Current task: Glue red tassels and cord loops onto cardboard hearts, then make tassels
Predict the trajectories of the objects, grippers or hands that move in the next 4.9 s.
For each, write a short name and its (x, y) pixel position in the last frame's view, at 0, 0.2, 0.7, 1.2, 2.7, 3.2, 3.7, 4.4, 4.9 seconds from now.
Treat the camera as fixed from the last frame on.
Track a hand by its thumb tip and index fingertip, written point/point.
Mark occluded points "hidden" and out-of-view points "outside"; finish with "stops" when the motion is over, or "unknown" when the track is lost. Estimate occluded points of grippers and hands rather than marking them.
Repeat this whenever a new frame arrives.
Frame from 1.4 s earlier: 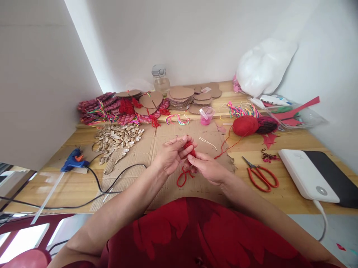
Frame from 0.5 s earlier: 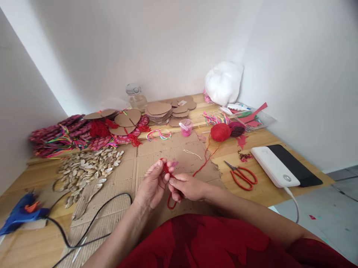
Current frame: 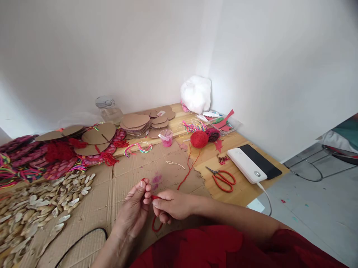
small red yarn tassel: (153, 197) (151, 194) (152, 195) (152, 193) (153, 195) (150, 193) (148, 192) stops
red yarn ball: (199, 139) (199, 139) (196, 139) (185, 135) stops
magenta and brown yarn ball: (213, 135) (213, 135) (213, 135) (213, 135) (182, 161) (159, 176) (161, 175) (174, 166) (179, 164)
left hand: (146, 184)/(147, 181) (143, 181)/(143, 180) (145, 181)/(148, 180) (147, 181)/(148, 180) (151, 182)/(154, 180) (153, 184)/(156, 182) (150, 180)/(151, 185) (144, 180)/(144, 185) (140, 179)/(140, 184)
right hand: (153, 205)/(158, 217) (180, 167)/(185, 175) (202, 146)/(191, 132) (191, 142)/(181, 128) (187, 155)/(181, 153) (158, 177)/(161, 169) (164, 171)/(165, 167) (175, 160)/(173, 158) (182, 155)/(181, 154)

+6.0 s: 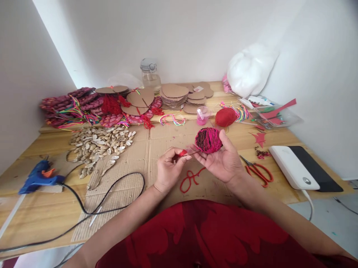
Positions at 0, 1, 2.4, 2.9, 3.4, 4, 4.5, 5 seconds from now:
small red yarn tassel: (181, 155) (166, 146) (163, 152) (161, 153) (172, 148) (175, 150) (174, 150) (177, 153)
magenta and brown yarn ball: (209, 140) (253, 133) (249, 131) stops
left hand: (191, 155)/(186, 156) (163, 139)/(158, 143) (158, 142)/(155, 145) (156, 144)/(152, 147) (183, 152)/(177, 153) (180, 148)/(176, 152) (182, 151)/(177, 153) (185, 154)/(181, 156)
right hand: (222, 129)/(205, 135) (265, 125)/(249, 127) (209, 138)/(208, 132) (190, 142)/(193, 149) (195, 148)/(193, 130) (189, 153)/(189, 159) (191, 154)/(190, 139) (186, 157)/(186, 160)

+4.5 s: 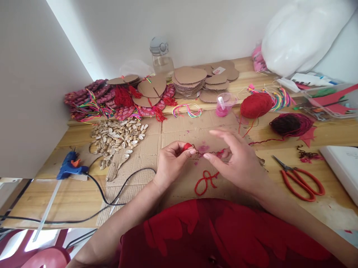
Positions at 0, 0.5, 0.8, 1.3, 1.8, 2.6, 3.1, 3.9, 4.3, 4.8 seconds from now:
small red yarn tassel: (188, 148) (192, 152) (192, 152) (195, 153) (197, 157) (196, 158) (197, 158) (197, 162) (193, 158) (192, 151)
left hand: (197, 150)/(192, 151) (202, 154)/(196, 155) (201, 153)/(195, 156) (200, 154)/(198, 157) (199, 156)/(199, 159) (197, 154)/(197, 151) (198, 158)/(205, 154) (200, 151)/(206, 154) (191, 145)/(203, 149) (197, 158)/(195, 146)
right hand: (209, 154)/(209, 135) (203, 157)/(202, 161) (208, 154)/(205, 157) (206, 150)/(202, 150) (203, 153)/(196, 159) (200, 155)/(200, 160) (202, 151)/(204, 153) (217, 140)/(219, 144) (210, 142)/(213, 146) (206, 146)/(207, 147)

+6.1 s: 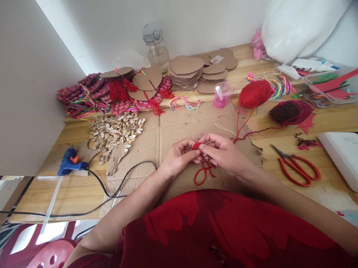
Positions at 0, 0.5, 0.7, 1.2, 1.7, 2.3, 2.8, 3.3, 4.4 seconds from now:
small red yarn tassel: (196, 147) (193, 144) (194, 145) (195, 146) (188, 140) (196, 149) (194, 150) (193, 150) (200, 157)
left hand: (203, 151)/(200, 151) (201, 146)/(201, 147) (203, 149)/(202, 146) (200, 148)/(202, 148) (196, 142)/(194, 144) (201, 152)/(198, 153) (195, 146)/(198, 146) (195, 150)/(195, 145) (206, 149)/(209, 149)
right hand: (198, 145)/(200, 146) (206, 134)/(207, 137) (208, 132)/(208, 136) (204, 136)/(203, 137) (207, 135)/(207, 141) (199, 148)/(199, 150) (199, 144)/(202, 149) (199, 146)/(198, 148) (207, 136)/(208, 141)

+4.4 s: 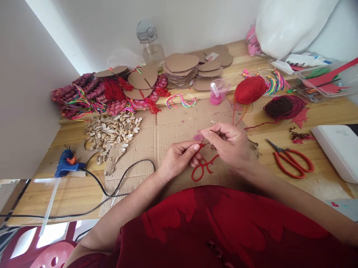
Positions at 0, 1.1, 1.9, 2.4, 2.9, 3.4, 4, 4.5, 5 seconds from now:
small red yarn tassel: (196, 153) (187, 146) (195, 145) (190, 144) (191, 150) (193, 154) (197, 154) stops
left hand: (202, 145)/(205, 146) (189, 131)/(192, 135) (194, 126)/(197, 131) (185, 125)/(191, 127) (195, 133)/(196, 137) (202, 140)/(203, 144) (206, 142)/(206, 146) (203, 137)/(204, 146) (206, 144)/(205, 145)
right hand: (203, 132)/(203, 138) (188, 153)/(187, 145) (191, 147)/(189, 153) (188, 154)/(186, 160) (189, 152)/(188, 148) (213, 122)/(209, 128) (203, 135)/(206, 136) (206, 129)/(210, 134) (207, 129)/(211, 131)

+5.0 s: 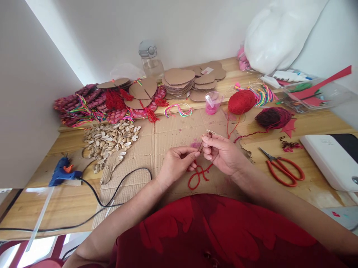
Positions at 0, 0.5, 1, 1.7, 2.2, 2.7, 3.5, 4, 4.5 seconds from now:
left hand: (201, 153)/(201, 153) (202, 155)/(200, 157) (196, 145)/(194, 148) (199, 150)/(195, 156) (200, 150)/(198, 151) (194, 144)/(197, 147) (199, 147)/(195, 149) (202, 154)/(198, 157) (202, 153)/(197, 154)
right hand: (202, 138)/(206, 141) (214, 124)/(211, 128) (209, 129)/(202, 131) (193, 147)/(191, 146) (203, 133)/(204, 139) (204, 133)/(204, 139) (204, 133)/(200, 136) stops

